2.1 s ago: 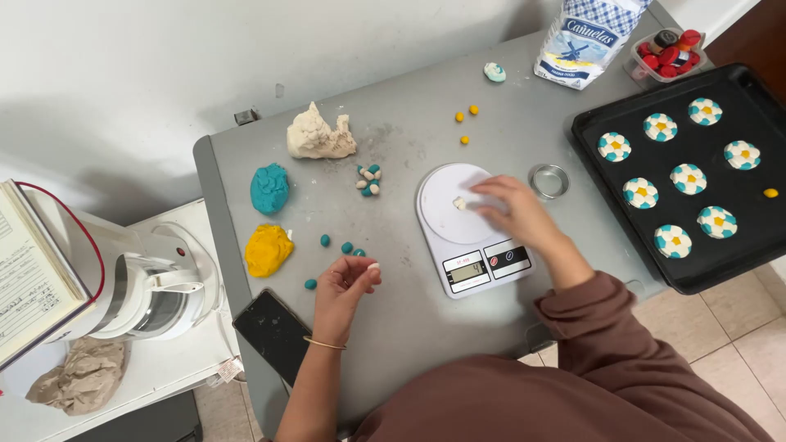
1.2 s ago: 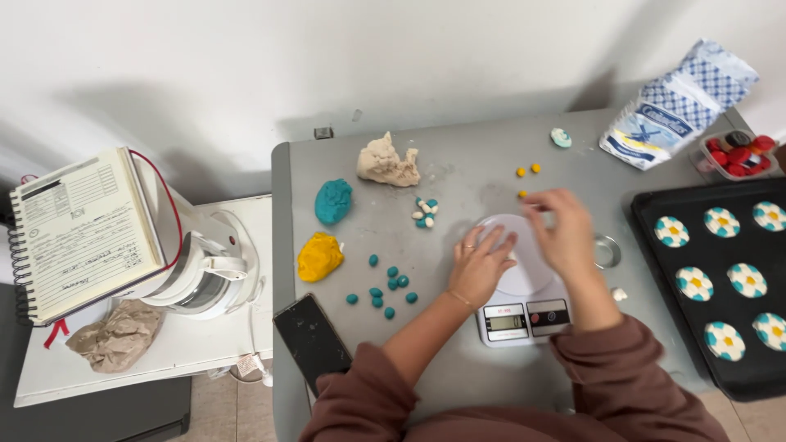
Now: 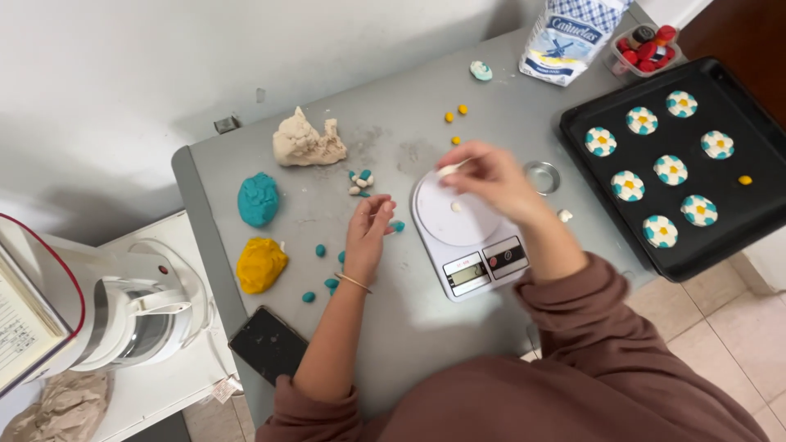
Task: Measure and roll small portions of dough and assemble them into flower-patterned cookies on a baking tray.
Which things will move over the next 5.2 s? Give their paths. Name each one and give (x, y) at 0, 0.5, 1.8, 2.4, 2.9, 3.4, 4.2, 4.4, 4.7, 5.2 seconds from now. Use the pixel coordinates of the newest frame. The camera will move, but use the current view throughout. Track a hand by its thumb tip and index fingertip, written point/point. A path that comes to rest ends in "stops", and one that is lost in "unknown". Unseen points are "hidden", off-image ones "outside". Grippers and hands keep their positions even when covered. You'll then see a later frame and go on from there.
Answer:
small white dough piece: (447, 171) (500, 206) (512, 193) (464, 201) stops
small teal dough piece: hidden hidden (417, 246) (423, 289) (429, 327) (437, 308) (442, 305) (438, 302) (426, 304) (393, 298)
left hand: (388, 204)/(392, 199) (404, 231)/(406, 222) (417, 248)/(422, 238) (434, 280)/(426, 262) (429, 330)/(424, 314) (435, 316)/(425, 300) (429, 305)/(422, 280) (427, 311)/(418, 294) (414, 313)/(410, 294) (383, 307)/(385, 300)
right hand: (450, 177)/(446, 165) (493, 213)/(487, 207) (513, 196)/(504, 173) (440, 294)/(429, 268) (431, 345)/(427, 317) (444, 329)/(438, 302) (447, 312)/(428, 298) (440, 313)/(430, 291) (433, 310)/(418, 292) (399, 314)/(380, 290)

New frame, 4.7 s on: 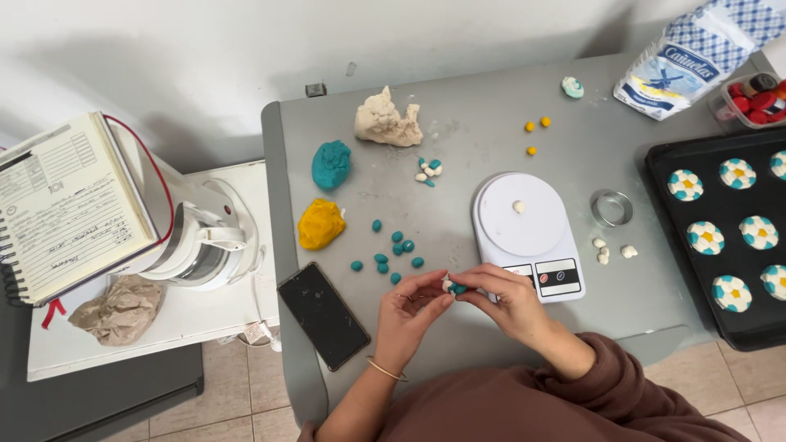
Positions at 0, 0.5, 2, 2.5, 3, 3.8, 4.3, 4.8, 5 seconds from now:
small white dough piece: hidden hidden hidden hidden hidden hidden (399, 241) (399, 238) (376, 207)
small teal dough piece: (458, 289) (427, 275) hidden hidden hidden hidden hidden hidden hidden
small teal dough bits: (435, 163) (435, 163) (435, 163) (435, 163) (430, 182) (421, 217) (412, 212) (410, 202) (386, 169)
left hand: (444, 294)/(445, 275) (415, 281)/(417, 276) (387, 281)/(382, 280) (460, 267)/(456, 260) (457, 255)/(455, 253) (401, 220)/(400, 224) (377, 228)/(379, 227) (386, 218)/(391, 215) (366, 188)/(375, 180)
right hand: (463, 297)/(454, 275) (430, 291)/(417, 264) (497, 201)/(494, 177) (583, 198)/(574, 184) (440, 173)/(416, 159) (422, 236)/(421, 201) (414, 207)/(403, 202) (415, 205)/(408, 198) (391, 172)/(381, 164)

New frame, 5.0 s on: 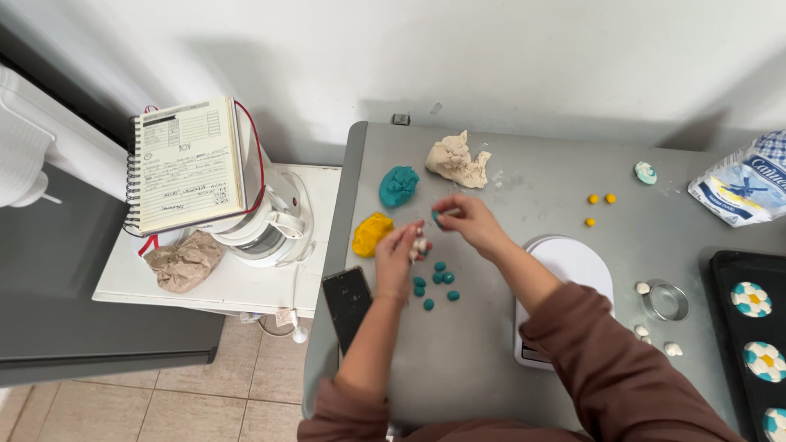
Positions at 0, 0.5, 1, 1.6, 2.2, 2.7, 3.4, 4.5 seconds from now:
small white dough piece: (471, 220) (471, 220) (471, 220) (458, 220) (423, 207) (496, 237) hidden (582, 275)
small white dough piece: (418, 248) (401, 239) (398, 295) (418, 297) (402, 282) (435, 299) (542, 300) (443, 289)
small teal dough bits: (436, 216) (410, 209) stops
tiny teal dough piece: hidden hidden hidden (453, 228) (425, 222) (403, 217) stops
left hand: (413, 228)/(423, 223) (394, 219)/(406, 216) (386, 276)/(403, 267) (407, 279)/(423, 272) (390, 265)/(404, 254) (428, 278)/(446, 262) (549, 284)/(570, 273) (435, 272)/(456, 263)
right hand: (440, 220)/(433, 210) (434, 210)/(419, 188) (484, 227)/(465, 205) (457, 223)/(452, 216) (413, 214)/(415, 213) (497, 244)/(493, 235) (556, 310)/(549, 290) (731, 311)/(733, 277)

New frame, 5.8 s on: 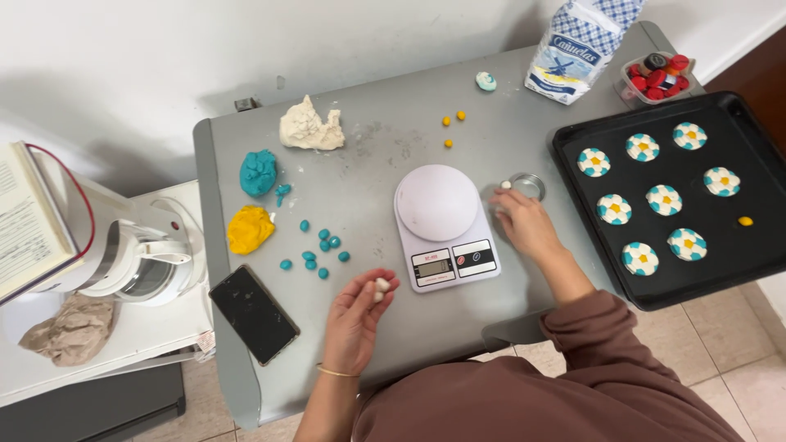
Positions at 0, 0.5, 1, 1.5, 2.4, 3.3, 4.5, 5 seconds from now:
small white dough piece: (381, 287) (427, 273) (491, 184) stops
small white dough piece: hidden hidden hidden hidden (398, 232) (362, 229) (439, 203) (440, 204)
small white dough piece: hidden hidden hidden hidden hidden hidden (413, 218) (434, 216)
left hand: (369, 284)/(380, 272) (420, 280)/(417, 250) (407, 253)/(402, 239) (432, 236)/(431, 222) (389, 236)/(391, 228) (354, 235)/(359, 222) (417, 228)/(417, 213) (427, 219)/(427, 213)
right hand: (498, 219)/(491, 205) (431, 285)/(417, 264) (451, 204)/(440, 187) (439, 243)/(429, 224) (465, 214)/(439, 199) (449, 210)/(445, 201) (464, 193)/(454, 166) (435, 231)/(431, 208)

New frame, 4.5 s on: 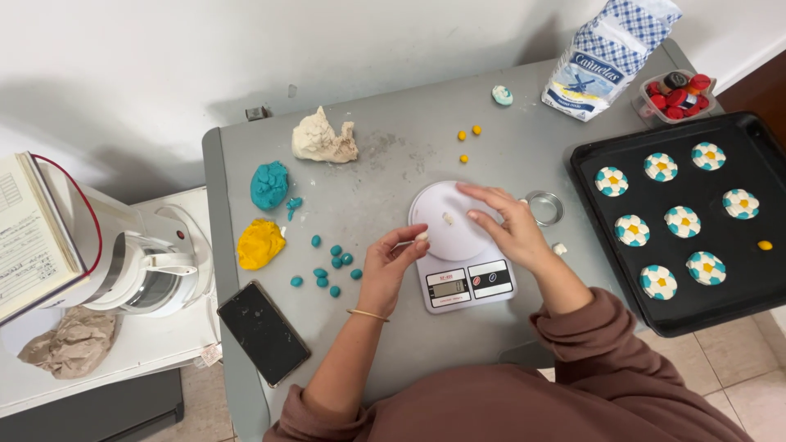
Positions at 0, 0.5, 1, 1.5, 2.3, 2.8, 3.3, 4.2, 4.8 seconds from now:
small white dough piece: (447, 219) (449, 220) (451, 221) (453, 222) (490, 181) (503, 187) stops
small white dough piece: (421, 236) (444, 236) (448, 242) (418, 224) hidden hidden (526, 290) stops
left hand: (424, 245)/(425, 228) (435, 237)/(435, 230) (440, 242)/(439, 236) (406, 220)/(418, 223) (414, 228)/(424, 218) (477, 224)/(470, 190) (179, 249)/(179, 208) (430, 244)/(427, 216) (444, 337)/(458, 277)
right hand: (473, 210)/(463, 182) (444, 250)/(441, 226) (450, 247)/(448, 234) (454, 230)/(449, 213) (497, 187)/(486, 177) (562, 192)/(538, 171) (617, 188)/(617, 181) (445, 249)/(442, 238) (429, 399)/(428, 304)

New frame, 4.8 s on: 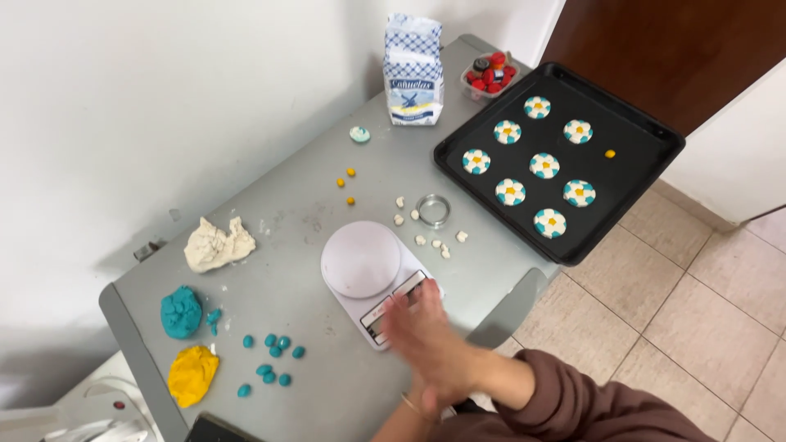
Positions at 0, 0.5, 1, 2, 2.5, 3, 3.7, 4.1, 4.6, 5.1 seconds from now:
small white dough piece: (445, 252) (445, 252) (445, 252) (445, 252) (458, 250) (472, 249) hidden hidden hidden hidden
small white dough piece: (436, 243) (436, 243) (436, 243) (436, 243) (436, 243) (436, 243) (436, 243) (436, 243) (459, 235) hidden
left hand: (413, 359)/(399, 298) (437, 296)/(472, 260) (460, 270)/(465, 250) (568, 328)/(517, 257) (443, 253)/(442, 217) (411, 279)/(402, 243) (444, 275)/(447, 235) (502, 244)/(480, 198) (382, 279)/(375, 237) (429, 244)/(442, 216)
right hand: (427, 424)/(384, 338) (501, 383)/(477, 277) (478, 249)/(466, 237) (556, 327)/(502, 257) (496, 226)/(470, 188) (456, 260)/(460, 252) (531, 328)/(452, 253) (534, 274)/(479, 218) (456, 246)/(451, 232) (463, 232)/(443, 229)

